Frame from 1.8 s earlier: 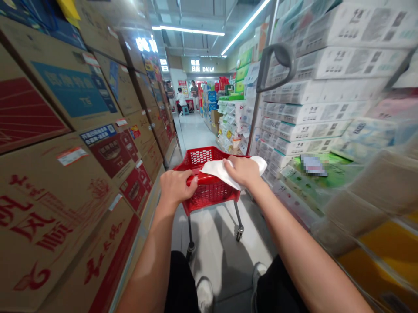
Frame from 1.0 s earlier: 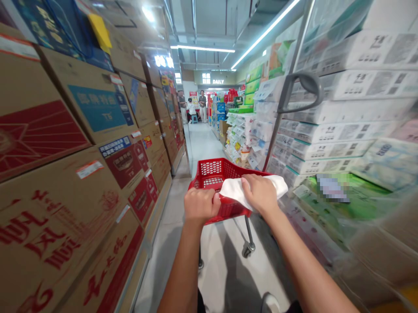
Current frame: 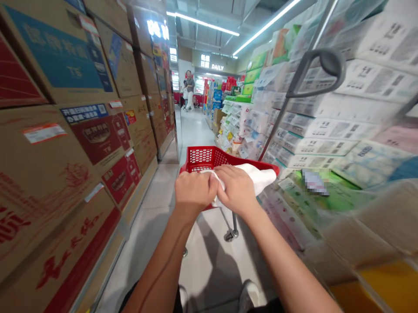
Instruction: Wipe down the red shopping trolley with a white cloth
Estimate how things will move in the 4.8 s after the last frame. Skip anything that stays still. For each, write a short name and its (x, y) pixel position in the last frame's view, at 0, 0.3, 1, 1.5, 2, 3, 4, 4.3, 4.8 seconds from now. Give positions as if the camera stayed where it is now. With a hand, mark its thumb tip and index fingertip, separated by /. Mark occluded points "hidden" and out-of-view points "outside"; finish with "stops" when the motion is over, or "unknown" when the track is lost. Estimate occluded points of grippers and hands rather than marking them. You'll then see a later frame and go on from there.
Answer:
red shopping trolley: (210, 172) (218, 179) (215, 177) (213, 177) (215, 178) (215, 182) (211, 183) (215, 185) (213, 180)
white cloth: (248, 179) (254, 174) (256, 174) (252, 177) (250, 179) (259, 186) (247, 191) (243, 192) (250, 187)
left hand: (212, 176)/(206, 184) (213, 179)/(208, 182) (220, 176)/(211, 180) (211, 177)/(208, 181) (212, 175)/(209, 181) (206, 174)/(203, 179) (221, 177)/(219, 172) (206, 168)/(209, 167) (236, 184)/(232, 175)
right hand: (216, 179)/(213, 175) (254, 168)/(251, 171) (254, 169)/(250, 168) (248, 174)/(243, 169) (242, 176)/(238, 168) (238, 176)/(234, 166) (238, 171)/(238, 176) (243, 180)/(240, 181) (277, 166)/(264, 172)

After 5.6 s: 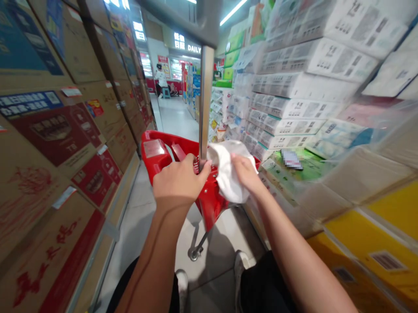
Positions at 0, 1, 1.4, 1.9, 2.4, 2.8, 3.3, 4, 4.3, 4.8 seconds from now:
red shopping trolley: (204, 178) (205, 178) (207, 175) (206, 172) (206, 174) (211, 173) (211, 174) (209, 172) (212, 174) (213, 171)
white cloth: (230, 171) (238, 184) (214, 190) (220, 189) (242, 186) (217, 191) (220, 192) (223, 190) (235, 186) (222, 189)
left hand: (209, 164)/(194, 168) (180, 155)/(175, 162) (183, 156)/(178, 163) (187, 154)/(182, 163) (187, 155)/(184, 164) (182, 155)/(178, 164) (185, 155)/(181, 164) (186, 154)/(180, 161) (188, 156)/(180, 162) (188, 154)/(175, 148)
right hand: (233, 153)/(230, 166) (225, 171)/(226, 178) (198, 176)/(199, 182) (204, 174)/(204, 181) (229, 171)/(231, 178) (204, 174)/(206, 182) (210, 172)/(210, 181) (212, 174)/(210, 180) (228, 171)/(229, 176) (207, 178)/(208, 181)

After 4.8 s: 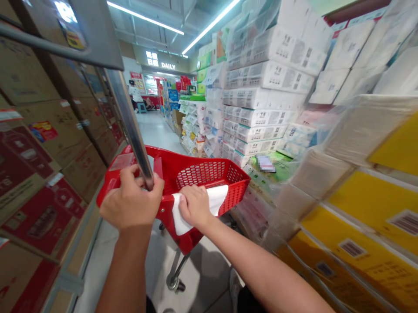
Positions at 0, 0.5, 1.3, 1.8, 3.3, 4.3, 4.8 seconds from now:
red shopping trolley: (184, 190) (178, 191) (169, 195) (171, 194) (173, 192) (171, 199) (171, 201)
white cloth: (199, 206) (213, 201) (194, 209) (193, 212) (182, 213) (196, 211) (198, 212)
left hand: (152, 176)/(137, 170) (150, 177)/(137, 176) (142, 179)/(132, 184) (146, 179)/(137, 189) (146, 180)/(136, 184) (138, 180)/(133, 186) (133, 180)/(125, 185)
right hand: (181, 197)/(183, 200) (205, 188)/(205, 194) (189, 193)/(191, 199) (181, 197)/(185, 202) (174, 190)/(186, 201) (196, 188)/(202, 199) (198, 200)/(208, 197)

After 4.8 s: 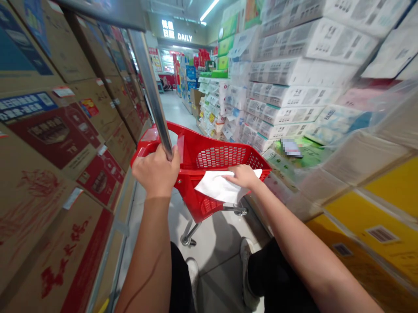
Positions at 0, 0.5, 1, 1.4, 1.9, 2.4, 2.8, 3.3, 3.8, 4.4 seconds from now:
red shopping trolley: (204, 172) (204, 169) (201, 170) (198, 170) (190, 171) (185, 173) (187, 172) (182, 173) stops
white cloth: (222, 186) (215, 188) (240, 175) (214, 185) (205, 185) (222, 182) (186, 189) (222, 184) (219, 184) (185, 188)
left hand: (175, 150)/(167, 155) (172, 152)/(167, 158) (172, 150)/(165, 154) (160, 153)/(155, 158) (144, 157)/(144, 164) (145, 157)/(144, 165) (144, 159)/(143, 167) (137, 160)/(137, 169) (139, 158)/(138, 167) (136, 157)/(135, 166)
right hand: (223, 176)/(231, 175) (207, 179)/(206, 178) (234, 172)/(236, 171) (206, 176)/(211, 174) (192, 180)/(199, 176) (209, 171)/(216, 175) (173, 174)/(182, 180) (215, 170)/(219, 176) (216, 170)/(219, 177) (178, 177)/(181, 180)

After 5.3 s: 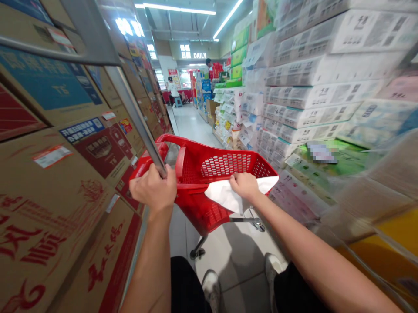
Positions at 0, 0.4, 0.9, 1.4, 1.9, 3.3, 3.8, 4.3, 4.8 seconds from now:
red shopping trolley: (204, 183) (207, 180) (201, 184) (191, 183) (185, 188) (192, 180) (194, 180) stops
white cloth: (234, 194) (210, 198) (237, 192) (214, 205) (229, 188) (217, 191) (232, 191) (226, 193) (220, 194)
left hand: (166, 168)/(163, 176) (166, 167)/(165, 176) (158, 168)/(156, 175) (183, 179)/(180, 172) (193, 182)/(186, 188) (180, 180)/(181, 184) (185, 180)/(186, 183) stops
right hand: (231, 178)/(234, 184) (202, 187)/(203, 189) (230, 177)/(233, 183) (194, 191)/(201, 192) (232, 176)/(237, 183) (205, 187)/(211, 184) (230, 176)/(234, 181) (219, 183)/(224, 182) (205, 194)/(209, 182)

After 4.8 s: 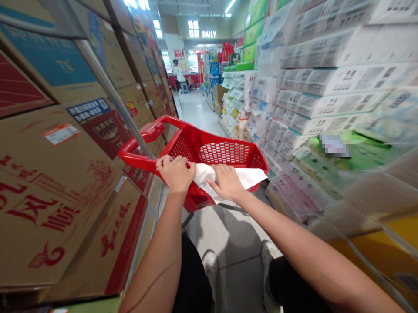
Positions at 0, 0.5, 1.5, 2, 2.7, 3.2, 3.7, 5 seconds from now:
red shopping trolley: (201, 165) (197, 168) (192, 166) (190, 167) (193, 166) (193, 166) (196, 165) (198, 168)
white cloth: (223, 181) (234, 179) (213, 179) (231, 176) (236, 173) (230, 178) (213, 179) (215, 178)
left hand: (189, 163)/(191, 166) (187, 165)/(189, 168) (182, 166)/(181, 170) (185, 165)/(185, 168) (187, 163)/(188, 167) (186, 165)/(187, 169) stops
right hand: (209, 179)/(214, 168) (235, 164)/(238, 169) (202, 172)/(207, 169) (232, 161)/(235, 165) (238, 160)/(240, 163) (229, 163)/(233, 168) (205, 174)/(210, 169) (205, 174)/(213, 170)

